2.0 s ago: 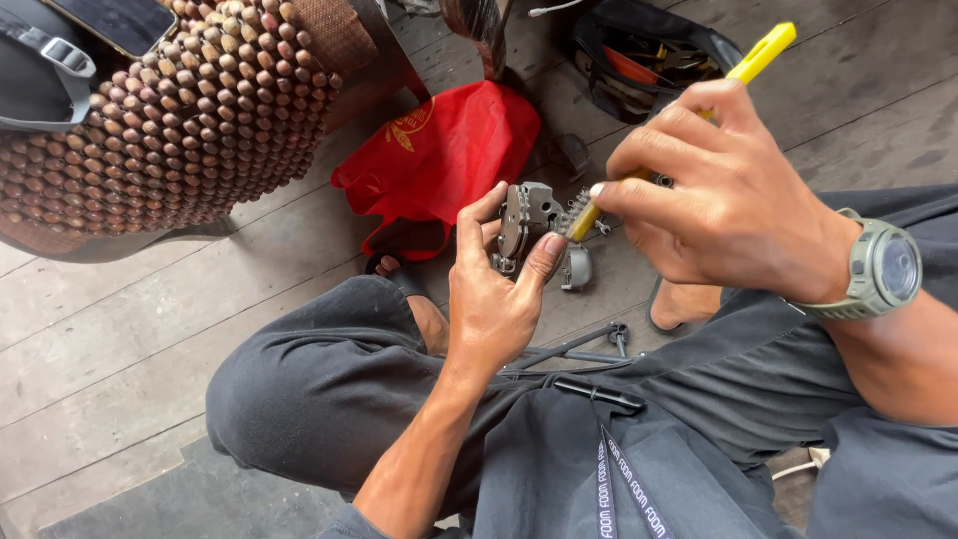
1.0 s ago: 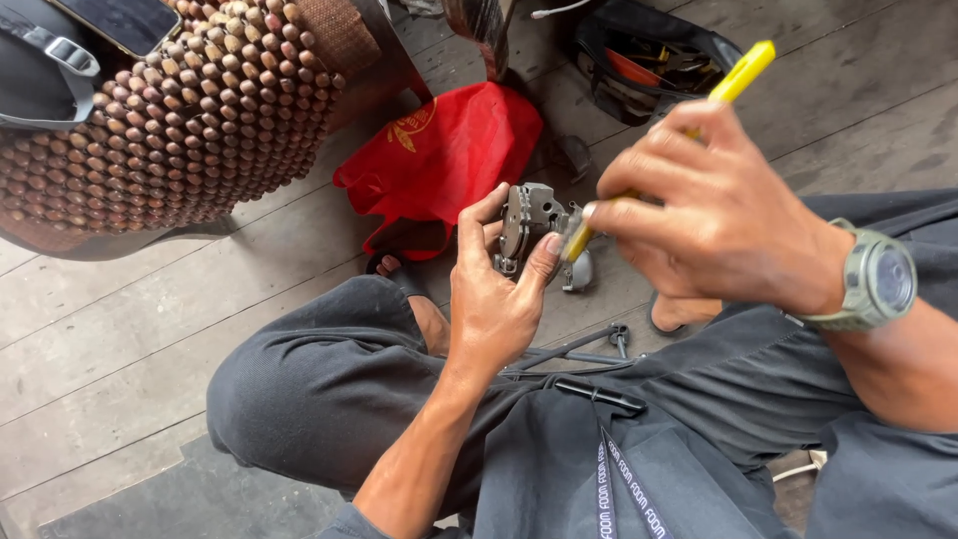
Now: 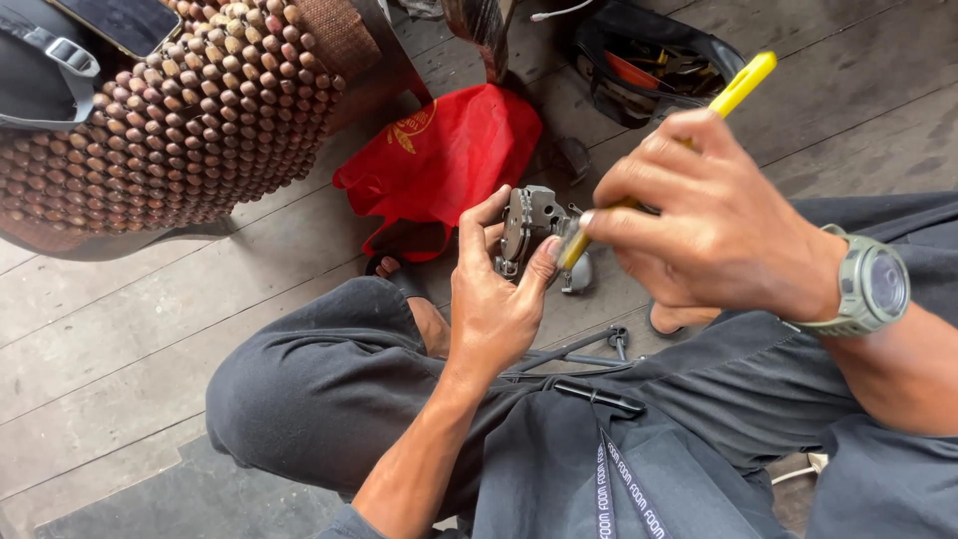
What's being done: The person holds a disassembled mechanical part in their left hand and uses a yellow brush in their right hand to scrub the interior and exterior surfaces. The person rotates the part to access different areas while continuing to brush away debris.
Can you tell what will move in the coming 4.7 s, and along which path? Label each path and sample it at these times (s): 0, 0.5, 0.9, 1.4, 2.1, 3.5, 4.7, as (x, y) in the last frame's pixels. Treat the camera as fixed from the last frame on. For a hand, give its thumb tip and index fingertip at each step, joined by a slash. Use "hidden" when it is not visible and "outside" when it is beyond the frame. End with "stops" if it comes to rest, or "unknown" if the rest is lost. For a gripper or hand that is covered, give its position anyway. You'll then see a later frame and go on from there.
yellow wire brush: (666, 162) (679, 144) (655, 170) (667, 158) (685, 138) (683, 145) (668, 159)
right hand: (603, 215)/(598, 228) (620, 190)/(609, 206) (600, 224)/(595, 237) (602, 215)/(598, 225) (622, 184)/(612, 201) (624, 188)/(609, 205) (604, 213)/(597, 222)

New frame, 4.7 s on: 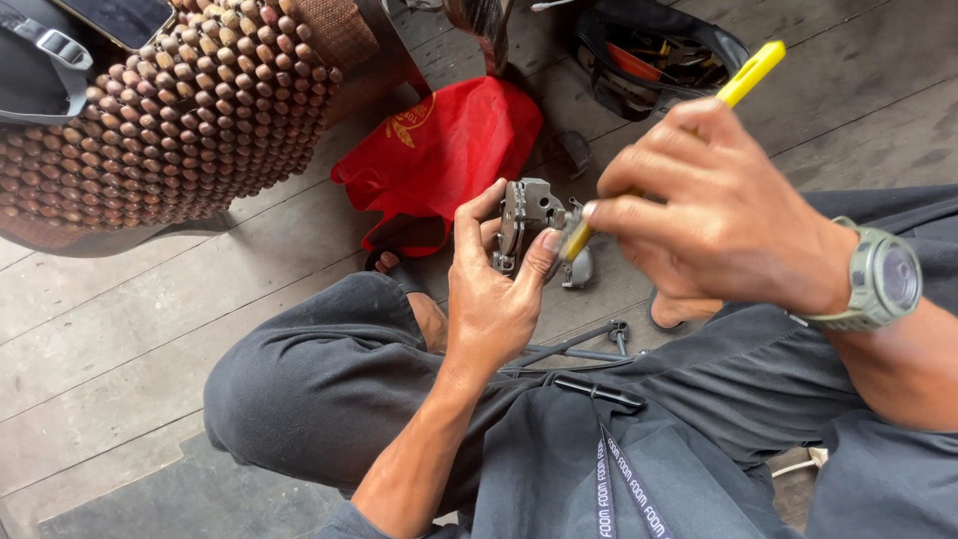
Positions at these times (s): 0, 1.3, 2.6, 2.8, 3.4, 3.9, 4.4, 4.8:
gray metal mechanical part: (528, 222) (535, 227) (521, 228) (522, 229) (557, 241) (554, 235) (563, 236) (566, 238)
yellow wire brush: (671, 151) (653, 165) (630, 204) (643, 191) (673, 137) (676, 126) (676, 143) (673, 151)
left hand: (555, 235)/(505, 187) (538, 223)/(532, 199) (454, 197)/(560, 205) (448, 198)/(553, 194) (587, 288)/(584, 235) (583, 283)/(537, 198) (586, 282)/(547, 217) (589, 285)/(551, 216)
right hand: (605, 207)/(597, 216) (603, 204)/(597, 208) (587, 245)/(588, 223) (593, 221)/(595, 207) (633, 159)/(614, 151) (655, 147)/(631, 134) (655, 166)/(638, 161) (647, 176)/(628, 178)

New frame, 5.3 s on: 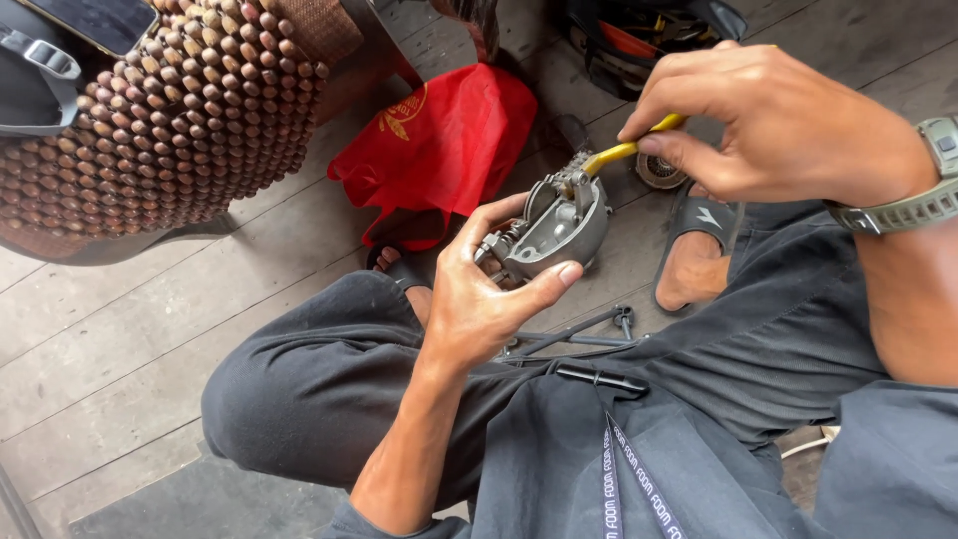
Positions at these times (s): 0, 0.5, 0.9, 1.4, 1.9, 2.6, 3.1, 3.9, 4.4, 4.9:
gray metal mechanical part: (554, 223) (554, 226) (538, 224) (533, 225) (534, 226) (527, 221) (525, 228) stops
yellow wire brush: (663, 126) (636, 146) (640, 135) (612, 166) (614, 166) (627, 120) (636, 131) (665, 104) (621, 144) (626, 160)
left hand: (578, 271)/(537, 204) (576, 271)/(538, 204) (560, 265)/(522, 195) (552, 258)/(521, 186) (551, 261)/(514, 180) (539, 259)/(493, 198) (540, 262)/(500, 198) (533, 263)/(496, 184) stops
right hand: (646, 143)/(633, 143) (613, 170)/(602, 161) (648, 129)/(623, 130) (619, 182)/(613, 158) (618, 173)/(620, 167) (646, 123)/(648, 111) (650, 125)/(660, 134) (667, 105)/(687, 110) (622, 137)/(639, 156) (629, 159)/(648, 159)

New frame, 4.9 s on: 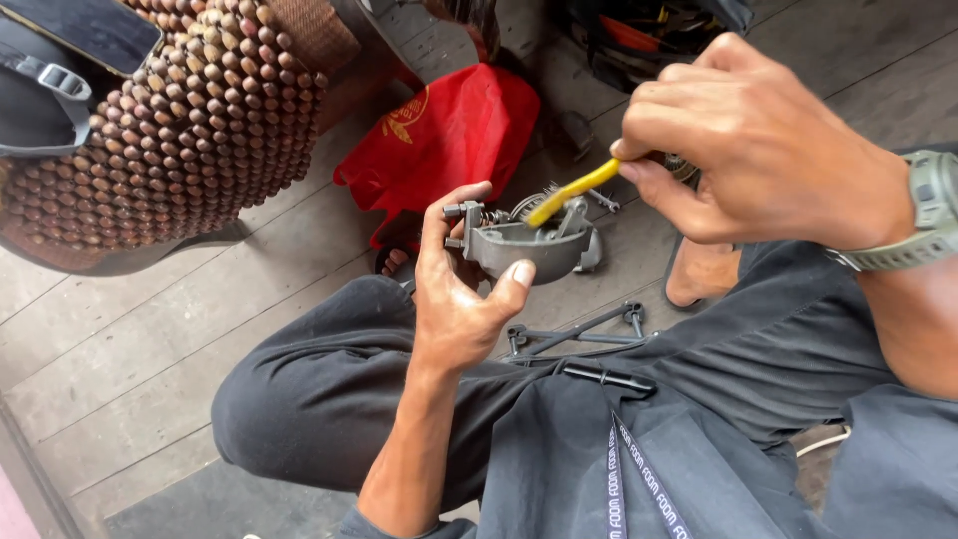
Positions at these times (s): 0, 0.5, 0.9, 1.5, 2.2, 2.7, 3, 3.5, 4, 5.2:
gray metal mechanical part: (525, 240) (531, 242) (526, 242) (531, 241) (539, 242) (537, 243) (528, 234) (532, 231) (543, 199) (524, 189)
yellow wire brush: (623, 162) (621, 153) (626, 134) (637, 134) (614, 172) (615, 171) (625, 128) (577, 148) (590, 127) (633, 112)
left hand: (524, 269)/(490, 193) (528, 277)/(490, 187) (525, 276)/(490, 188) (532, 282)/(495, 191) (541, 283)/(499, 188) (542, 283)/(494, 187) (532, 271)/(486, 177) (526, 283)/(468, 170) (178, 21)/outside (528, 210)/(515, 148)
right hand: (625, 161)/(645, 160) (615, 151)/(639, 157) (627, 126)/(656, 138) (647, 124)/(673, 131) (618, 171)/(636, 170) (617, 176)/(642, 177) (639, 136)/(627, 116) (560, 269)/(529, 175) (565, 230)/(550, 143) (648, 138)/(629, 108)

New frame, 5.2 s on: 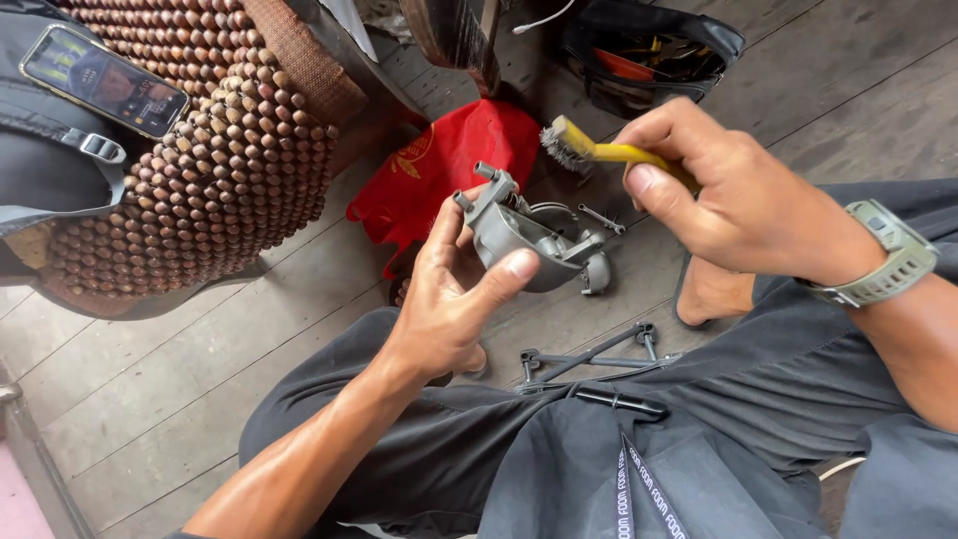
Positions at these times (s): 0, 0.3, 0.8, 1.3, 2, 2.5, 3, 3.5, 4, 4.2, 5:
gray metal mechanical part: (524, 237) (517, 241) (508, 256) (507, 251) (509, 243) (511, 235) (510, 238) (516, 208) (520, 178) (525, 191) (516, 214)
yellow wire brush: (626, 156) (597, 205) (605, 210) (617, 224) (630, 194) (629, 173) (634, 181) (593, 236) (589, 204) (595, 214) (618, 210)
left hand: (528, 258)/(514, 197) (487, 229)/(485, 168) (471, 208)/(511, 174) (468, 189)/(527, 185) (485, 166)/(548, 188) (489, 157)/(560, 180) (494, 157)/(566, 181) (482, 144)/(548, 139) (509, 171)/(520, 117) (501, 168)/(528, 129) (495, 151)/(550, 155)
right hand: (641, 180)/(622, 151) (611, 227)/(587, 192) (602, 220)/(594, 201) (606, 228)/(597, 222) (642, 197)/(636, 185) (629, 177)/(626, 158) (629, 181)/(630, 167) (594, 250)/(592, 228) (596, 212)/(567, 190) (623, 238)/(560, 194) (606, 220)/(602, 193)

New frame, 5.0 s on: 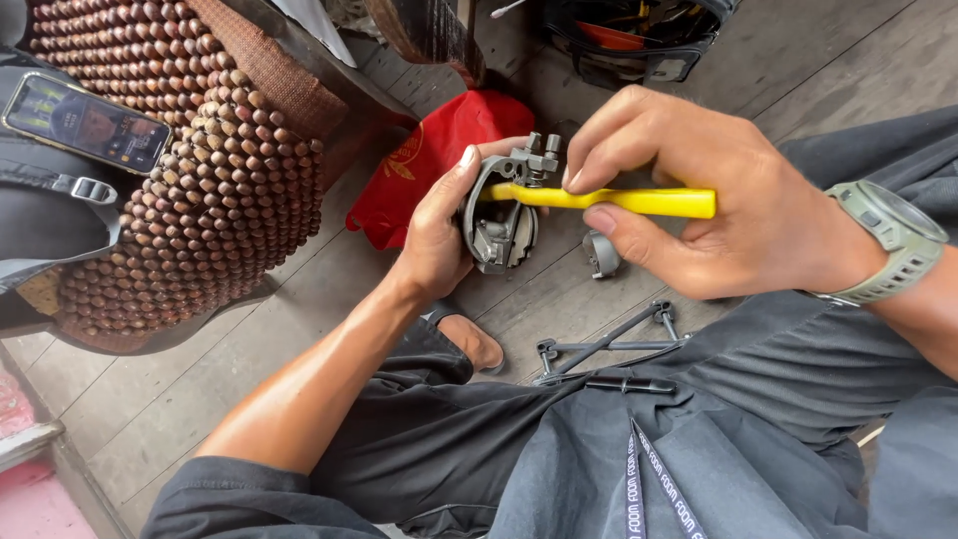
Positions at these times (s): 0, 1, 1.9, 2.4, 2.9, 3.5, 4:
gray metal mechanical part: (504, 210) (493, 207) (492, 210) (479, 213) (490, 227) (494, 215) (494, 217)
yellow wire brush: (602, 199) (563, 232) (567, 231) (604, 237) (575, 248) (565, 242) (559, 252)
left hand: (473, 147)/(533, 143) (450, 131)/(530, 153) (446, 125)/(535, 156) (428, 120)/(532, 170) (441, 129)/(547, 185) (440, 125)/(535, 166) (440, 128)/(541, 169)
right hand: (590, 211)/(582, 183) (548, 256)/(555, 222) (567, 257)/(559, 231) (630, 273)/(618, 246) (568, 266)/(562, 245) (567, 265)/(556, 243) (568, 275)/(558, 256)

